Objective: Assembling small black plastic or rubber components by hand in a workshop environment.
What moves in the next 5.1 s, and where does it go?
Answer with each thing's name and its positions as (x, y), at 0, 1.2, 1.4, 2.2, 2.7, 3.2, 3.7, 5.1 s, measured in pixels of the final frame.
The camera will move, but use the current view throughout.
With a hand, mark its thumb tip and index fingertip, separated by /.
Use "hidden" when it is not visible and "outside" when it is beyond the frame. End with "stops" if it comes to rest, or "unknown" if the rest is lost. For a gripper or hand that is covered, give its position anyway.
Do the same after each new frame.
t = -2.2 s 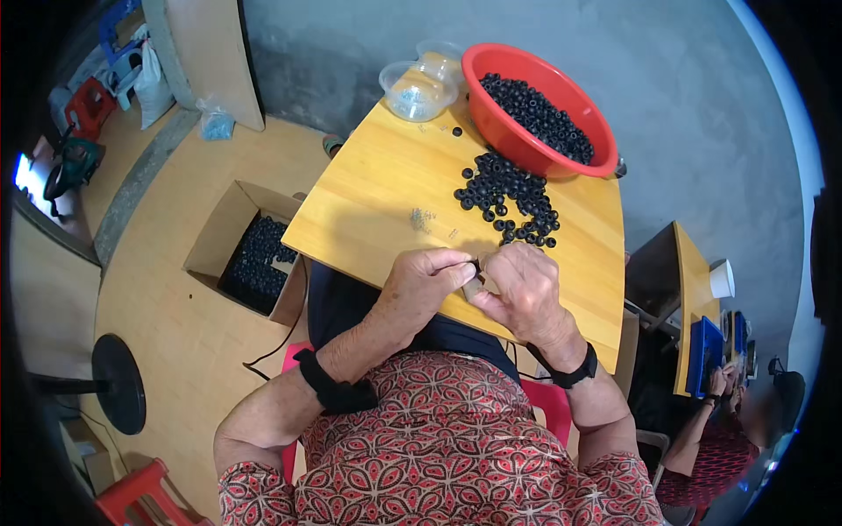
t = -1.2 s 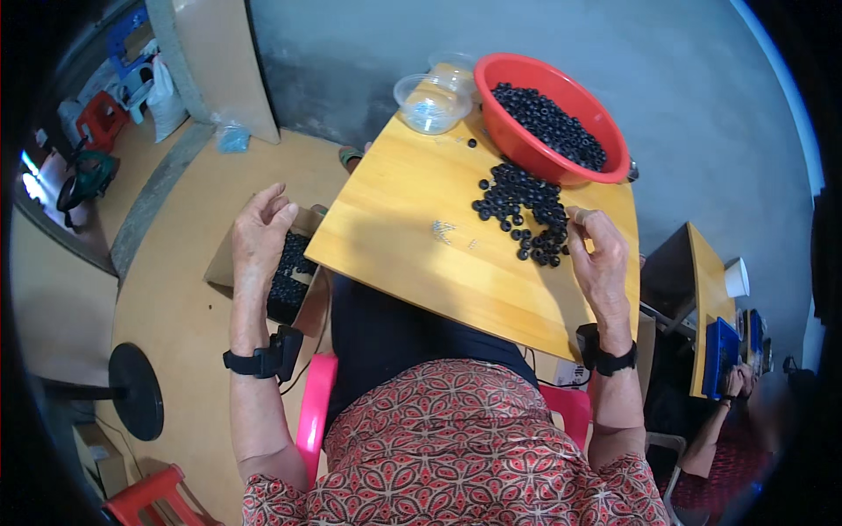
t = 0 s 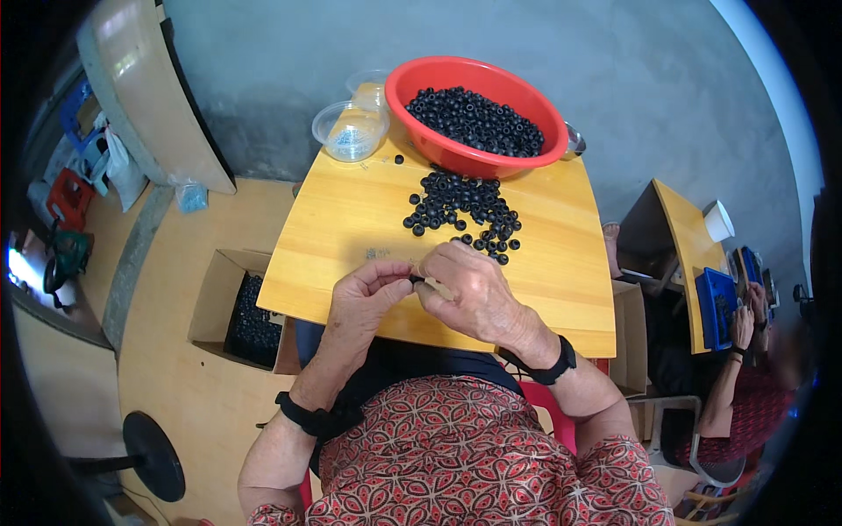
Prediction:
small black wheel: (416, 279) (371, 255) (367, 254) (380, 260) (395, 264) (400, 270) stops
thin metal axle pin: hidden (405, 264) (406, 263) (408, 261) (409, 259) (403, 271) hidden (411, 281)
left hand: (406, 282)/(409, 267) (366, 260)/(368, 247) (363, 257)/(364, 245) (377, 262)/(377, 249) (388, 270)/(392, 256) (399, 276)/(400, 259) (395, 280)/(397, 266) (404, 281)/(401, 262)
right hand: (426, 290)/(429, 276) (472, 244)/(469, 236) (426, 263)/(429, 253) (414, 266)/(419, 259) (418, 260)/(422, 255) (415, 273)/(416, 264) (471, 240)/(465, 227) (421, 291)/(422, 280)

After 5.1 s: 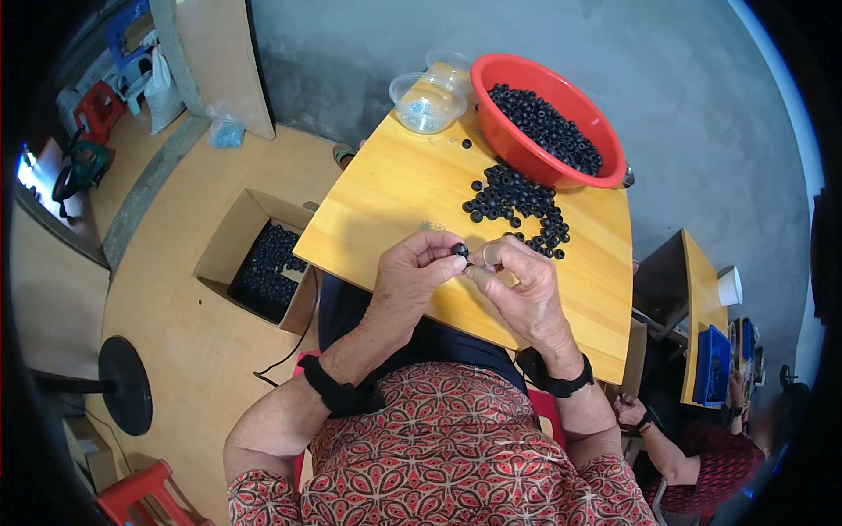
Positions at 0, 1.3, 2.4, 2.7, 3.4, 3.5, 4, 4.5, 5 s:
small black wheel: (459, 250) (461, 250) (471, 265) stops
left hand: (460, 261)/(460, 243) (460, 258)/(461, 243) (471, 274)/(476, 256) (468, 269)/(474, 253) (467, 267)/(473, 256) (467, 267)/(473, 257) (467, 267)/(472, 257) (469, 266)/(475, 258) (468, 266)/(477, 264)
right hand: (475, 275)/(479, 265) (486, 265)/(489, 254) (488, 271)/(489, 256) (483, 275)/(485, 256) (473, 278)/(485, 263) (474, 279)/(487, 266) (488, 275)/(495, 272) (474, 280)/(481, 257) (475, 278)/(486, 263)

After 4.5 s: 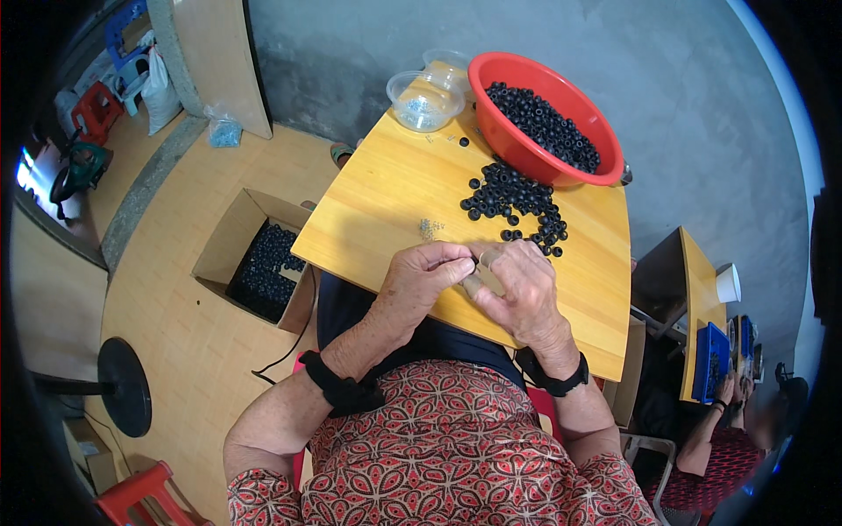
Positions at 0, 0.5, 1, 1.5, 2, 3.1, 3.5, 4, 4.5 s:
left hand: (467, 263)/(473, 256) (467, 263)/(476, 262) (469, 274)/(475, 266) (464, 278)/(468, 274) (467, 272)/(471, 269) (347, 165)/(352, 163) (265, 205)/(273, 204) (293, 259)/(297, 256) (308, 269)/(310, 267)
right hand: (472, 277)/(480, 255) (473, 276)/(485, 260) (473, 283)/(486, 273) (472, 288)/(483, 276) (472, 284)/(487, 272) (530, 255)/(538, 251) (512, 254)/(518, 250) (507, 252)/(512, 248) (510, 250)/(512, 245)

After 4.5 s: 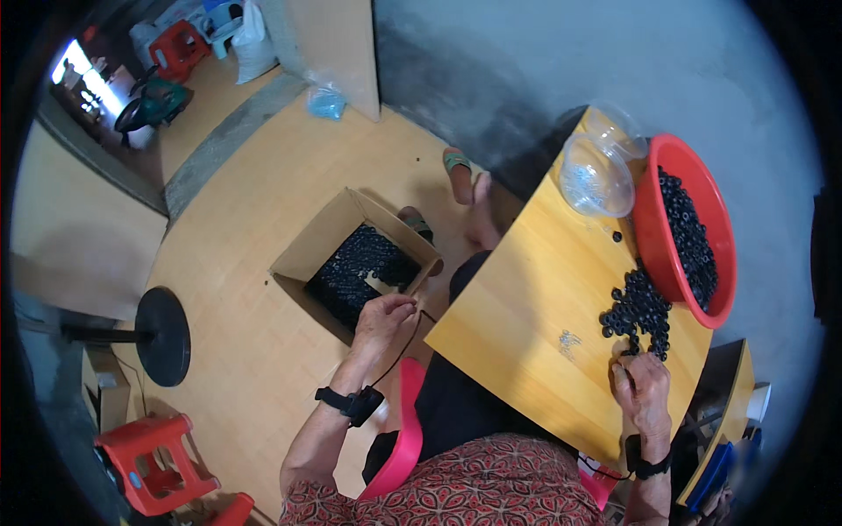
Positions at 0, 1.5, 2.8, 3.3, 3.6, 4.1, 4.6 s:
open cardboard box of black wheels: (355, 267) (345, 269) (350, 270) (351, 271) (339, 265) (339, 259) (340, 256)
left hand: (410, 309)/(412, 305) (389, 336)/(387, 322) (384, 327)/(384, 313) (384, 325)/(385, 311) (351, 322)/(353, 310) (354, 314)/(355, 302) (357, 308)/(359, 297)
right hand: (620, 369)/(624, 366) (615, 350)/(617, 347) (624, 375)/(625, 372) (621, 368)/(623, 366) (631, 371)/(632, 368) stops

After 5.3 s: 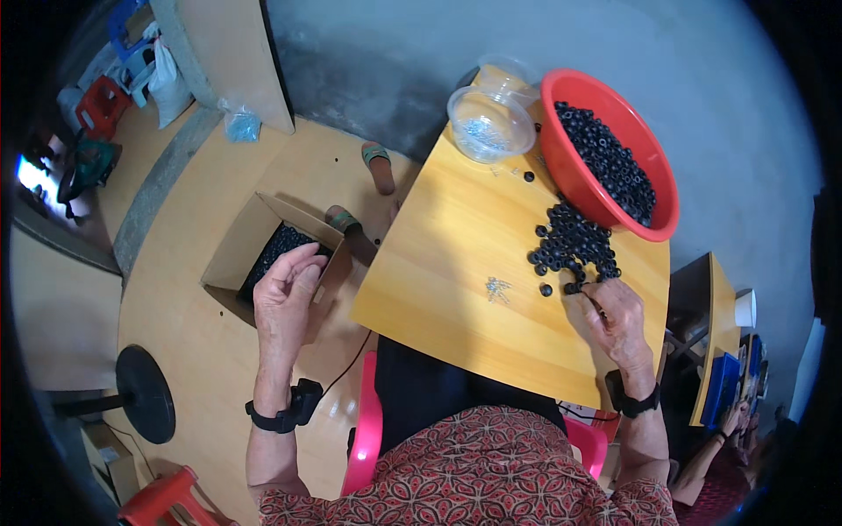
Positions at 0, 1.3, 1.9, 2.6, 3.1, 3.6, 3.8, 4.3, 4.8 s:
left hand: (314, 269)/(315, 248) (373, 265)/(371, 261) (391, 262)/(389, 255) (387, 275)/(382, 263) (392, 272)/(390, 265) (392, 274)/(390, 268) (396, 273)/(394, 270) (379, 269)/(372, 269) (368, 200)/(383, 195)
right hand: (588, 303)/(591, 295) (623, 309)/(635, 284) (626, 320)/(635, 293) (609, 300)/(617, 270) (419, 194)/(444, 195) (410, 206)/(436, 193) (414, 197)/(441, 193) (413, 195)/(439, 195) (631, 337)/(637, 314)

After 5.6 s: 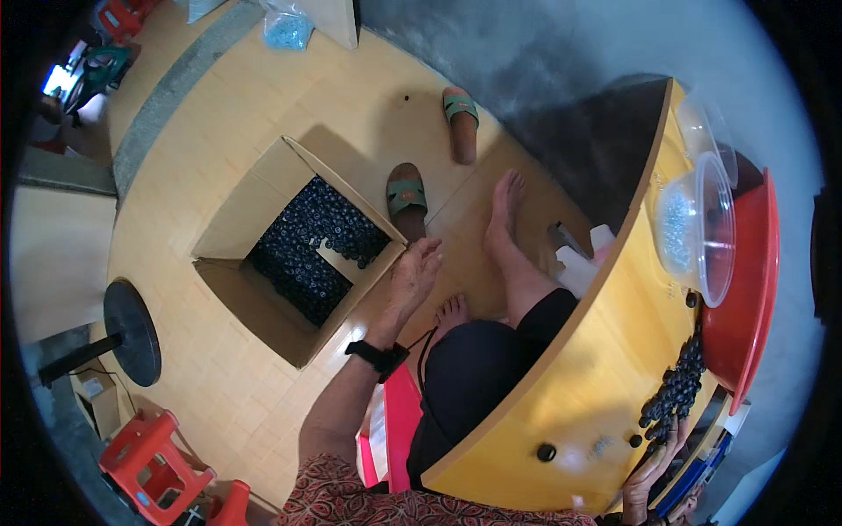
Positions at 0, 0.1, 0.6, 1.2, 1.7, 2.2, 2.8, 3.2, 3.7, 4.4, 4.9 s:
brown slipper with green straps: (407, 204) (407, 204) (407, 204) (417, 193) (423, 249) (436, 226) (439, 223) (454, 217) stops
left hand: (440, 254)/(440, 243) (440, 255)/(438, 244) (421, 248)/(413, 226) (436, 239)/(422, 209) (423, 300)/(423, 269) (428, 275)/(438, 250) (429, 270)/(416, 241) (411, 268)/(401, 246) (400, 276)/(401, 251) (405, 281)/(409, 266) (446, 257)/(450, 248)
right hand: (667, 443)/(678, 414) (664, 447)/(674, 419) (520, 177)/(527, 176) (511, 181)/(523, 180) (511, 184)/(524, 182) (513, 178)/(526, 175) (512, 181)/(520, 165) (513, 175)/(525, 174) (512, 172)/(525, 175) (587, 267)/(608, 247) (519, 198)/(535, 184)

